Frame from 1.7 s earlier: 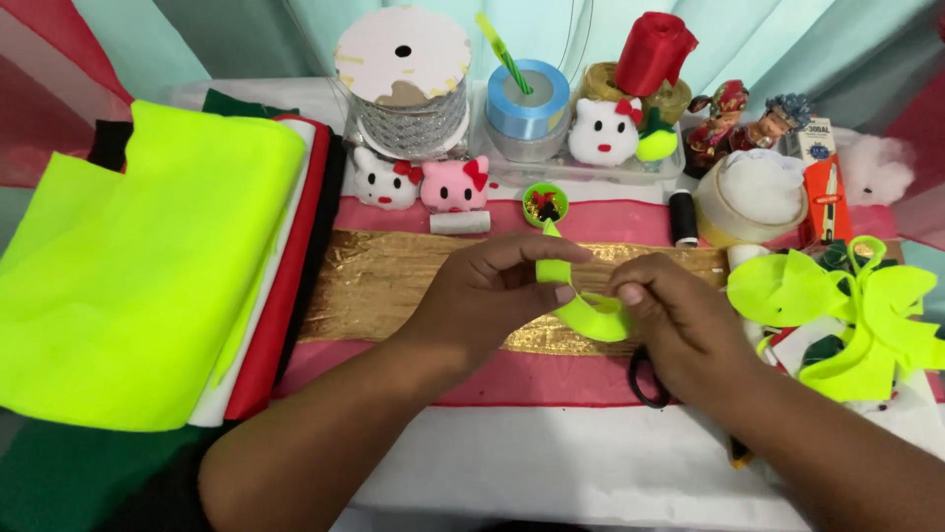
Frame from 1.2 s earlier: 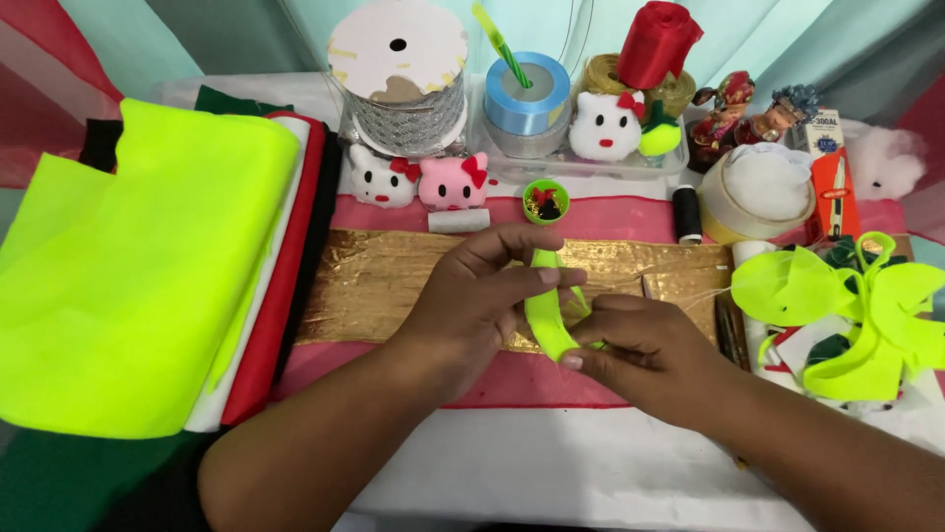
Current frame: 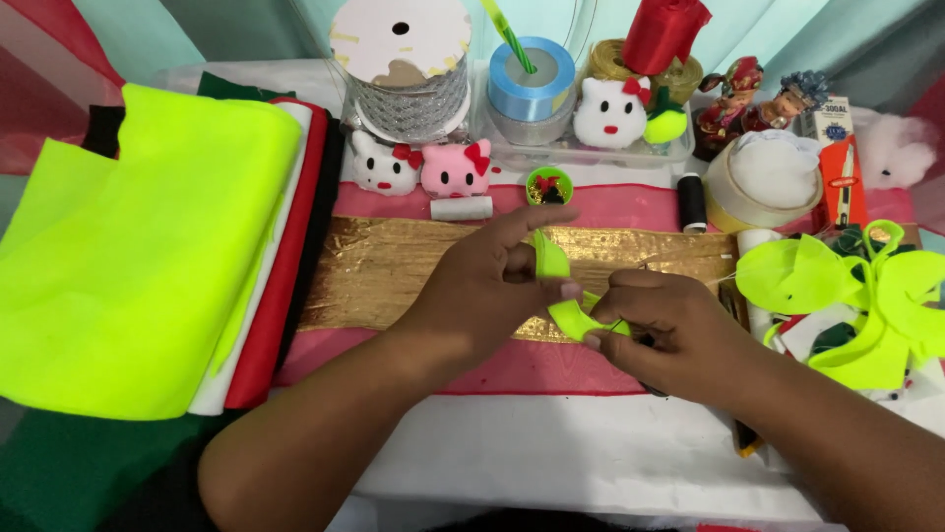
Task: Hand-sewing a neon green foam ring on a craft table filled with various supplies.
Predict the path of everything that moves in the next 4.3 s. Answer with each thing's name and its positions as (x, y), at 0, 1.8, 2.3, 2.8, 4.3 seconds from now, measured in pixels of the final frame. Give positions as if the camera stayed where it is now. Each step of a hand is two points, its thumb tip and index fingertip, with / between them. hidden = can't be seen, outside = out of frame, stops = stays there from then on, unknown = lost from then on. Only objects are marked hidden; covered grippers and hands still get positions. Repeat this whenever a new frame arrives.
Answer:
neon green felt ring: (565, 293) (577, 287) (577, 284) (576, 282) (602, 308)
left hand: (575, 288)/(579, 217) (566, 311)/(622, 260) (574, 316)/(607, 241) (565, 295)/(601, 244) (581, 319)/(629, 268)
right hand: (589, 339)/(596, 332) (903, 139)/(891, 154) outside (939, 199)/(866, 163) (647, 327)/(622, 318)

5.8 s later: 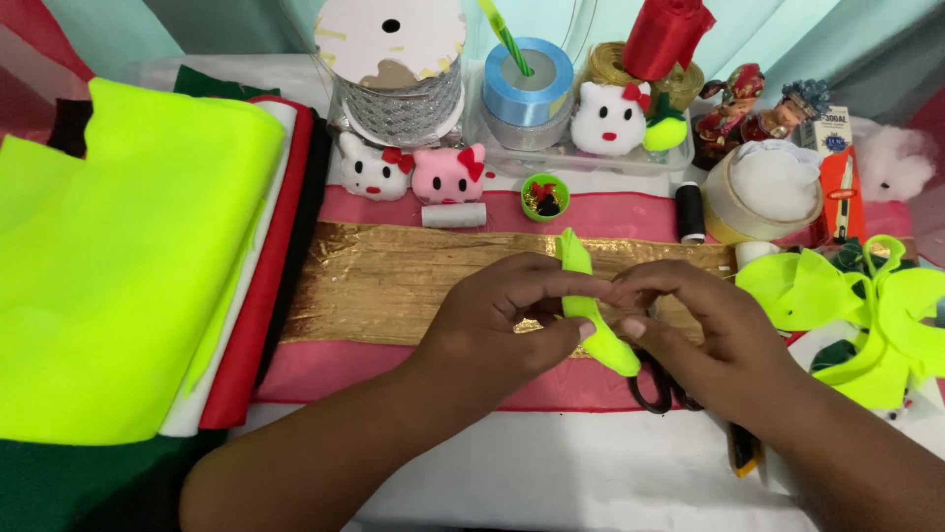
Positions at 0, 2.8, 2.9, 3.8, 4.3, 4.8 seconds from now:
neon green felt ring: (589, 310) (576, 322) (577, 320) (557, 261) (561, 259) (568, 258)
sewing needle with thread: (610, 306) hidden hidden (570, 330) (574, 334) (582, 345)
left hand: (581, 327)/(607, 288) (545, 323)/(576, 274) (546, 315)/(576, 268) (552, 299)/(579, 257) (550, 308)/(585, 268) (555, 312)/(589, 273)

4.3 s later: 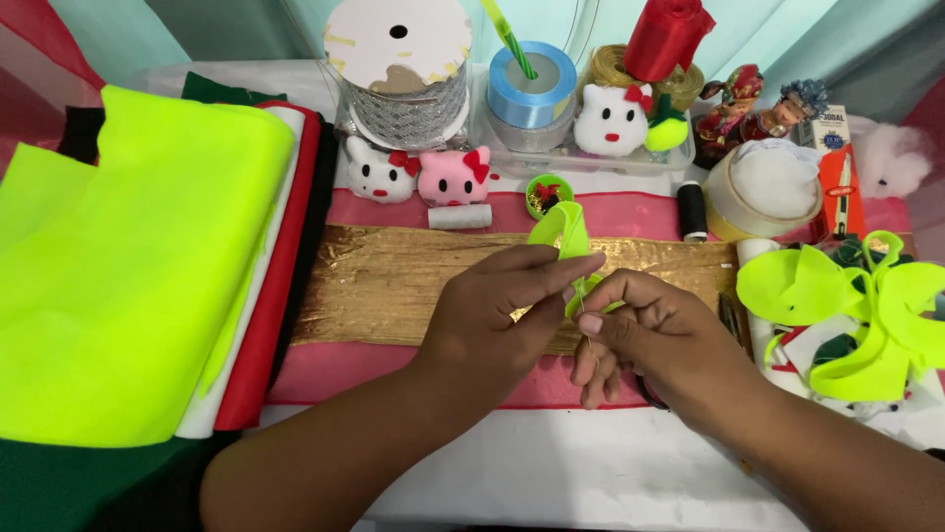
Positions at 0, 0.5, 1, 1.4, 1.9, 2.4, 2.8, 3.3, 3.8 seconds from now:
neon green felt ring: (569, 251) (576, 251) (581, 276) (584, 285) (601, 329) (577, 311) (560, 288) (561, 274) (526, 250)
sewing needle with thread: (582, 325) (590, 336) (592, 293) (594, 302) (668, 240) (808, 164) (634, 265) (602, 312) (673, 308)
left hand: (559, 299)/(592, 260) (563, 303)/(596, 264) (564, 302)/(602, 253) (573, 313)/(611, 257) (571, 325)/(615, 263) (547, 305)/(592, 270) (542, 266)/(555, 222) (533, 251)/(544, 207) (510, 248)/(536, 193)
right hand: (585, 319)/(588, 327) (588, 318)/(590, 324) (607, 288)/(605, 291) (601, 306)/(594, 294) (688, 222)/(690, 232) (837, 144)/(842, 139) (644, 275)/(628, 246) (602, 319)/(582, 312) (697, 324)/(687, 317)

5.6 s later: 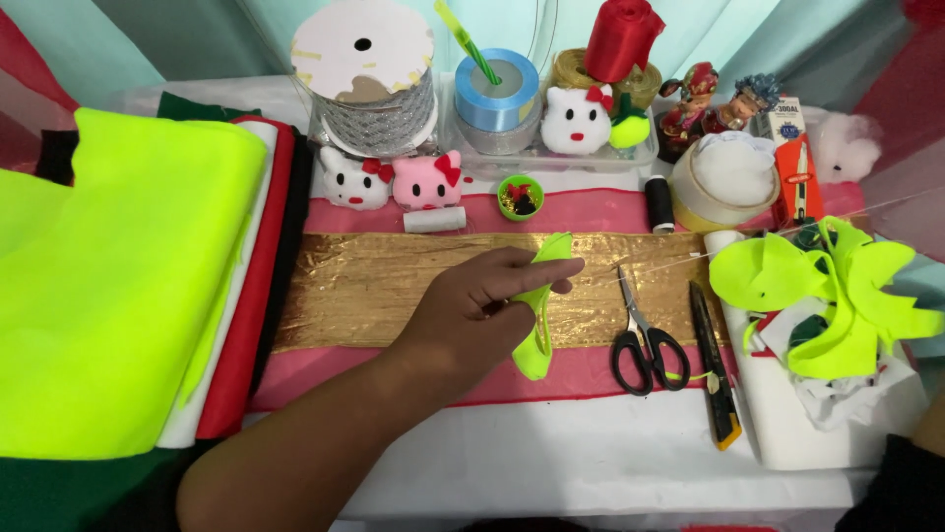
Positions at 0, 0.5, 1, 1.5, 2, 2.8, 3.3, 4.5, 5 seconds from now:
neon green felt ring: (537, 310) (540, 305) (552, 310) (560, 323) (560, 324) (561, 326) (563, 327) (565, 331) (569, 334)
sewing needle with thread: hidden hidden (594, 289) (570, 316) (569, 318) (570, 319) stops
left hand: (516, 311)/(576, 264) (512, 315)/(568, 250) (536, 307)/(558, 252) (544, 314)/(572, 262) (544, 317)/(577, 265) (544, 318)/(579, 267) (544, 320)/(581, 269) (547, 322)/(583, 270) (552, 328)/(587, 271)

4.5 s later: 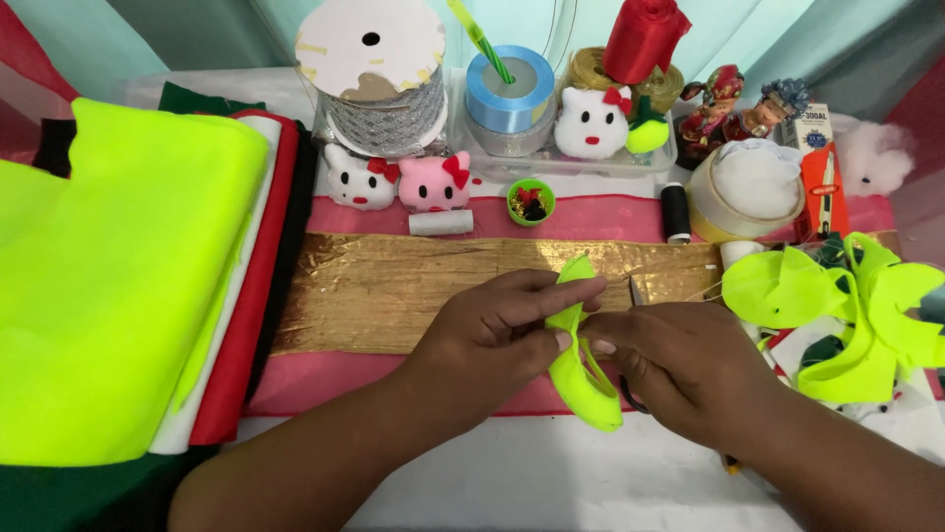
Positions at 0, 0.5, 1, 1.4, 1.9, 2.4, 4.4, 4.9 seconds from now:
neon green felt ring: (579, 347) (582, 350) (577, 328) (577, 328) (576, 332) (584, 333) (546, 293) (545, 275)
sewing needle with thread: (583, 338) (585, 341) (586, 341) (588, 335) (588, 340) (590, 344) hidden (550, 344)
left hand: (560, 337)/(600, 284) (565, 343)/(604, 285) (568, 349)/(597, 283) (562, 347)/(599, 279) (567, 346)/(603, 283) (576, 352)/(605, 286) (527, 309)/(544, 238) (532, 295)/(562, 259)
right hand: (621, 343)/(591, 336) (602, 351)/(585, 345) (603, 345)/(585, 344) (613, 336)/(590, 339) (613, 344)/(588, 337) (605, 350)/(604, 337) unknown

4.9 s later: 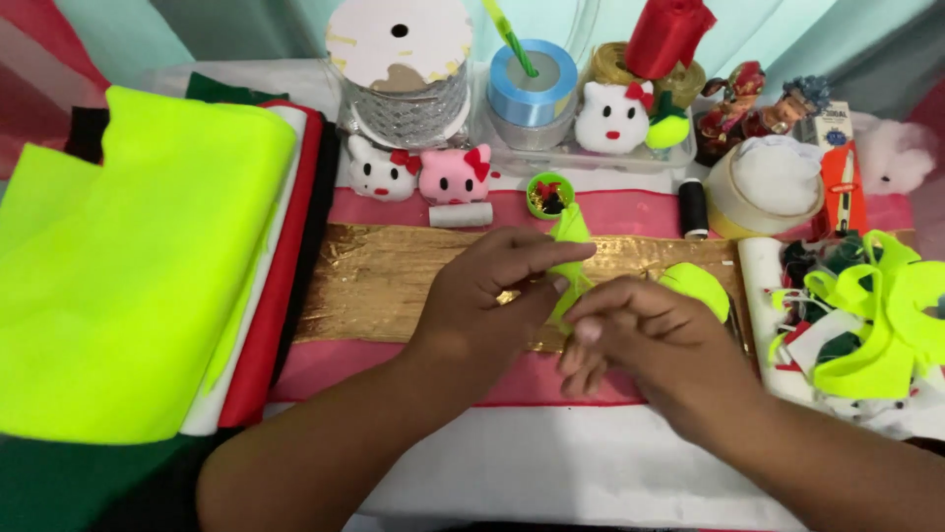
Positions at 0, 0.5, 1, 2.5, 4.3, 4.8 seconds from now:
neon green felt ring: (570, 266) (560, 255) (564, 255) (601, 314) (582, 321) (587, 315)
sewing needle with thread: (573, 334) (570, 332) (574, 333) (668, 246) hidden hidden
left hand: (557, 286)/(587, 251) (556, 287)/(581, 247) (560, 287)/(584, 249) (574, 317)/(609, 262) (557, 334)/(615, 275) (570, 318)/(608, 269)
right hand: (588, 327)/(574, 323) (579, 323)/(565, 324) (580, 320)/(569, 323) (687, 231)/(689, 234) unknown

